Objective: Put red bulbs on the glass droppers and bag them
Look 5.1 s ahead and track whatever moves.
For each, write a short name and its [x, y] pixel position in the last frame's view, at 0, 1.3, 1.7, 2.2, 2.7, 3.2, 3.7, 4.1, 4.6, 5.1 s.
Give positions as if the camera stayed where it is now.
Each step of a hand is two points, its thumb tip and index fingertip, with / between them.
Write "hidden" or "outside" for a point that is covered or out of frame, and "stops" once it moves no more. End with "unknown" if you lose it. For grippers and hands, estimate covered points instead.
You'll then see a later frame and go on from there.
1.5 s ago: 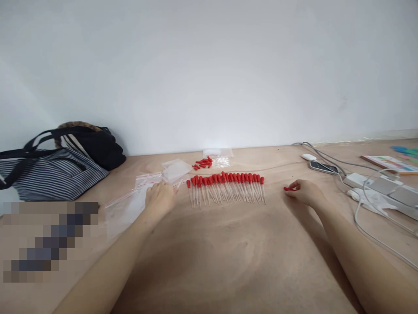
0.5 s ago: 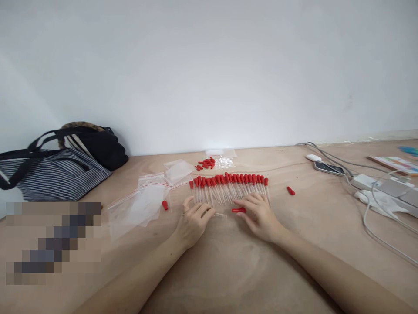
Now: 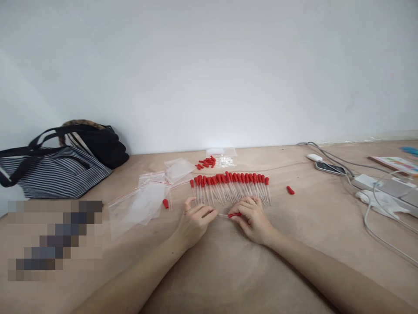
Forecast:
red rubber bulb: [234, 215] [235, 202] [237, 201] [234, 197] [272, 180] [272, 181] stops
clear glass dropper tube: [220, 215] [221, 211] [226, 215] [229, 215] [276, 197] [272, 196] stops
red rubber bulb: [290, 190] [290, 190] [290, 190] [290, 190] [289, 189] [288, 188] [288, 187] [273, 182] [233, 214] [233, 218]
clear glass dropper tube: hidden hidden hidden hidden hidden hidden [183, 193] [218, 213] [219, 215] [221, 219]
left hand: [210, 212]/[218, 215] [218, 212]/[223, 215] [224, 215]/[228, 224] [226, 214]/[231, 227] [174, 193]/[168, 198] [173, 193]/[165, 196] [179, 194]/[179, 198] [214, 212]/[217, 214] [212, 213]/[218, 216] [211, 215]/[220, 218]
right hand: [233, 216]/[230, 218] [233, 211]/[240, 185] [232, 208]/[232, 209] [229, 209]/[231, 216] [272, 184]/[277, 194] [270, 183]/[276, 190] [285, 189]/[294, 191] [269, 185]/[269, 184] [233, 216]/[227, 214] [232, 219]/[230, 222]

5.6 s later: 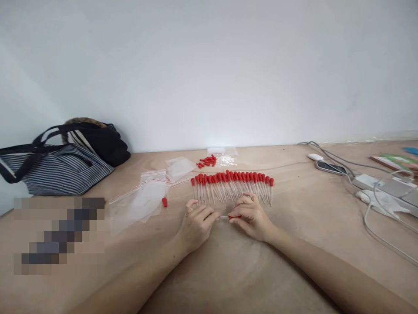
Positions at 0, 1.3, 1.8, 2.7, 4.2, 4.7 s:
red rubber bulb: [234, 218] [232, 216] [236, 214] [232, 207] [191, 181] [191, 181]
clear glass dropper tube: [222, 217] [222, 217] [223, 216] [219, 213] [192, 194] [192, 194]
left hand: [216, 215]/[220, 218] [216, 217]/[221, 221] [217, 217]/[222, 221] [216, 212]/[219, 216] [172, 197]/[164, 197] [175, 202]/[175, 202]
right hand: [230, 219]/[229, 220] [231, 219]/[229, 221] [230, 223]/[228, 212] [231, 222]/[234, 194] [249, 200]/[248, 202] [249, 200]/[248, 202]

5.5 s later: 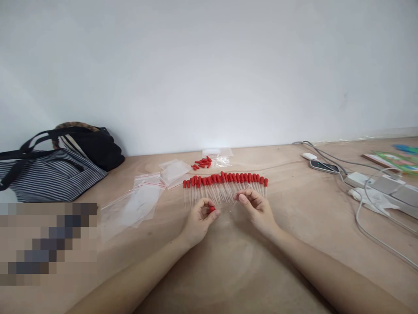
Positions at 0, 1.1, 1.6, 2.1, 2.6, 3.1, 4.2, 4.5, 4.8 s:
red rubber bulb: [212, 209] [211, 215] [210, 218] [210, 219] [211, 221] [212, 220] [249, 184] [263, 186] [267, 187]
clear glass dropper tube: [235, 203] [225, 215] [225, 218] [225, 219] [225, 220] [225, 220] [251, 200] [247, 201] [251, 205]
clear zip bag with red seal: [140, 204] [140, 204] [140, 204] [140, 204] [140, 204] [140, 204] [140, 204] [141, 201] [198, 234]
left hand: [221, 212]/[214, 210] [218, 220]/[218, 215] [218, 221]/[219, 217] [218, 222]/[220, 219] [220, 223]/[222, 220] [217, 223]/[219, 221] [155, 198]/[155, 200] [162, 189]/[161, 192] [211, 248]/[211, 250]
right hand: [240, 197]/[236, 198] [231, 218]/[223, 216] [230, 219]/[224, 220] [229, 219]/[228, 226] [228, 221]/[223, 225] [228, 219]/[224, 222] [247, 192]/[249, 196] [251, 190]/[258, 181] [263, 186]/[262, 185]

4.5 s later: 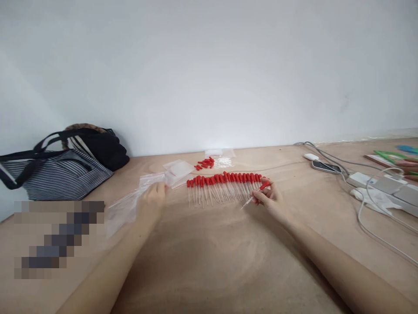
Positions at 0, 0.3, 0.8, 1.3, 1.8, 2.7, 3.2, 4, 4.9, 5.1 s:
red rubber bulb: [267, 182] [267, 182] [267, 182] [267, 182] [267, 182] [268, 182] [276, 183] [246, 212] [221, 228] [221, 228]
clear glass dropper tube: [267, 196] [267, 196] [267, 196] [267, 196] [267, 196] [268, 196] [271, 198] [238, 219] [211, 237] [211, 237]
red rubber bulb: [265, 185] [269, 186] [257, 198] [238, 225] [235, 223] [222, 231] stops
clear glass dropper tube: [250, 200] [254, 203] [241, 213] [225, 234] [223, 234] [212, 240] stops
clear zip bag with red seal: [148, 199] [203, 230] [202, 229] [203, 228] [209, 228] [209, 230] [209, 230] [209, 230] [209, 231] hidden
left hand: [167, 188]/[165, 191] [216, 244]/[215, 247] [233, 258]/[227, 209] [233, 259]/[226, 207] [225, 251]/[230, 220] [221, 253]/[228, 226] stops
right hand: [254, 189]/[260, 180] [266, 185]/[264, 184] [255, 198]/[254, 196] [240, 233]/[240, 228] [240, 228]/[236, 224] [275, 185]/[269, 186] [279, 195]/[278, 197] [246, 214]/[248, 218] [263, 185]/[260, 184] [273, 178]/[267, 177]

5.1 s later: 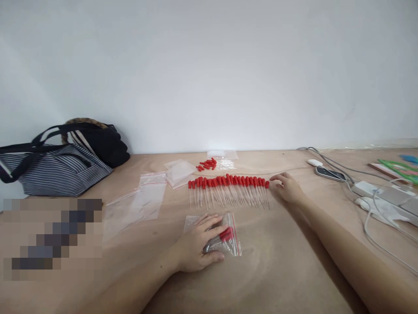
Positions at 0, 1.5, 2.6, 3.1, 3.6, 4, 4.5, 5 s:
glass dropper with red bulb: [268, 193] [253, 215] [221, 234] [221, 234] [221, 234] [221, 234] hidden hidden
glass dropper with red bulb: [264, 192] [264, 192] [264, 192] [264, 190] [269, 197] [248, 209] [234, 221] [228, 223]
right hand: [277, 183]/[270, 181] [262, 211]/[260, 213] [236, 214]/[240, 213] [260, 181]/[262, 182] [270, 181]/[269, 181] [262, 196]/[260, 197] [244, 221]/[244, 222] [237, 223]/[234, 218]

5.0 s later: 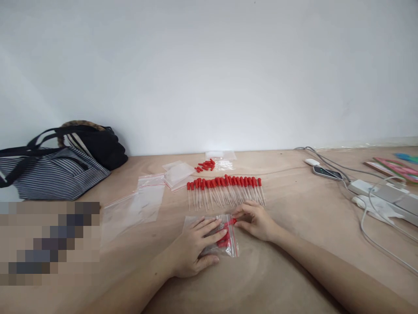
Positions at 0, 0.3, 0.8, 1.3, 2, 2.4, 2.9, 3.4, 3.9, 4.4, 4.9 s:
red rubber bulb: [223, 241] [223, 241] [223, 241] [231, 233] stops
red rubber bulb: [223, 245] [223, 245] [223, 245] [232, 237] stops
clear zip bag with red seal: [210, 235] [210, 236] [209, 235] [216, 229] stops
glass dropper with red bulb: [261, 191] [261, 191] [261, 191] [261, 191] [264, 190] [268, 190] [254, 206] [251, 212] [238, 221] [228, 225] [223, 226]
left hand: [219, 263]/[228, 233] [218, 262]/[229, 234] [218, 260]/[228, 233] [220, 252]/[232, 233] [222, 254]/[231, 228] [220, 251]/[232, 233] stops
right hand: [236, 224]/[233, 219] [235, 222]/[229, 219] [232, 222]/[227, 225] [236, 218]/[230, 219] [259, 185]/[261, 184] [268, 189]/[267, 186] [257, 202]/[263, 197] [252, 205]/[258, 204] [239, 223]/[240, 220] [234, 222]/[236, 222] [234, 219]/[231, 216]

